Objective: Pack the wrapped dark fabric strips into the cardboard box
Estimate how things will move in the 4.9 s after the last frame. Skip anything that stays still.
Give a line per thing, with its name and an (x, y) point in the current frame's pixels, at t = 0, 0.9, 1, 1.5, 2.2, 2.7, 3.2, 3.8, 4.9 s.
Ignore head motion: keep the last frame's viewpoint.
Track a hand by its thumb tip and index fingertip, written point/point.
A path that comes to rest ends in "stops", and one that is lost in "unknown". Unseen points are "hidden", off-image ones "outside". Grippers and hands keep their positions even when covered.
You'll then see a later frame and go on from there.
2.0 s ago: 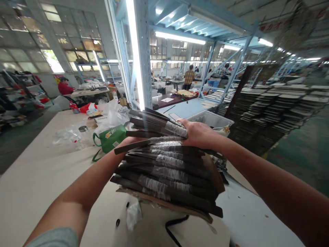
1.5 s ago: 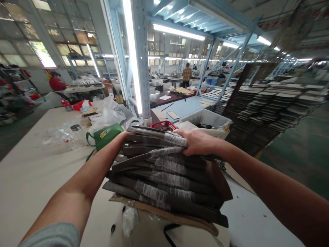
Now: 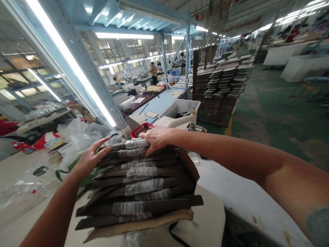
wrapped bundle of dark fabric strips: (136, 144) (150, 137) (151, 136) (153, 139) (151, 142) (150, 143) (149, 142) (152, 143) (142, 139)
cardboard box of fabric strips: (141, 192) (141, 192) (141, 192) (141, 192) (141, 192) (141, 192) (141, 192) (141, 192) (150, 175)
left hand: (110, 145)/(109, 138) (137, 143)/(139, 136) (138, 143)/(140, 135) (142, 149)/(146, 136) (149, 151)/(152, 138) (148, 152)/(150, 138) (149, 154)/(150, 137) (151, 153)/(151, 139) (170, 215)/(174, 178)
right hand: (146, 156)/(140, 139) (179, 123)/(170, 121) (180, 121)/(171, 117) (178, 124)/(166, 122) (172, 129)/(163, 125) (173, 131)/(171, 130) (167, 137)/(165, 139) (193, 142)/(189, 141) (184, 204)/(194, 166)

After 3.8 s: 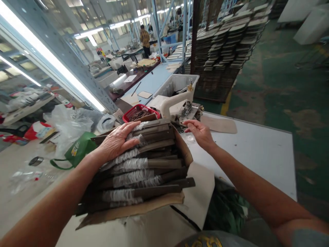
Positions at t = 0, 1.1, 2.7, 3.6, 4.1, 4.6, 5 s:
wrapped bundle of dark fabric strips: (141, 127) (126, 125) stops
cardboard box of fabric strips: (136, 178) (143, 164) (152, 159) (141, 168) (129, 173) (146, 160) (141, 165)
left hand: (140, 139)/(140, 123) (162, 199)/(165, 164) (83, 227)/(86, 227) (94, 206)/(102, 199) (62, 211)/(76, 193) (76, 197)/(84, 184) (65, 202)/(73, 184)
right hand: (188, 123)/(184, 122) (176, 188)/(187, 150) (170, 180)/(182, 144) unknown

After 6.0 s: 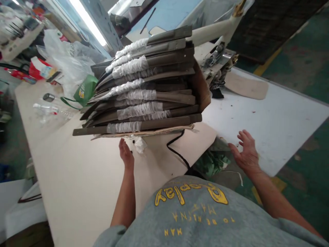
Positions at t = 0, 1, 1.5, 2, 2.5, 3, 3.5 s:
black strap: (174, 151) (186, 137) (190, 133) (190, 133) (155, 165) (64, 203) (159, 166)
small black ring: (131, 153) (131, 153) (131, 153) (121, 155) (108, 157) (94, 172) (111, 162)
small black ring: (134, 142) (134, 142) (134, 142) (133, 142) (112, 157) (99, 170) (115, 160)
left hand: (124, 143)/(122, 139) (187, 157)/(181, 144) (134, 156)/(125, 154) (135, 142)/(134, 141) (109, 157)/(106, 154) (85, 179)/(88, 169) (102, 167)/(106, 158)
right hand: (228, 144)/(239, 131) (191, 152)/(185, 146) (193, 140)/(191, 140) (193, 139)/(191, 139) (161, 166)/(162, 169) (70, 176)/(44, 192) (170, 172)/(159, 167)

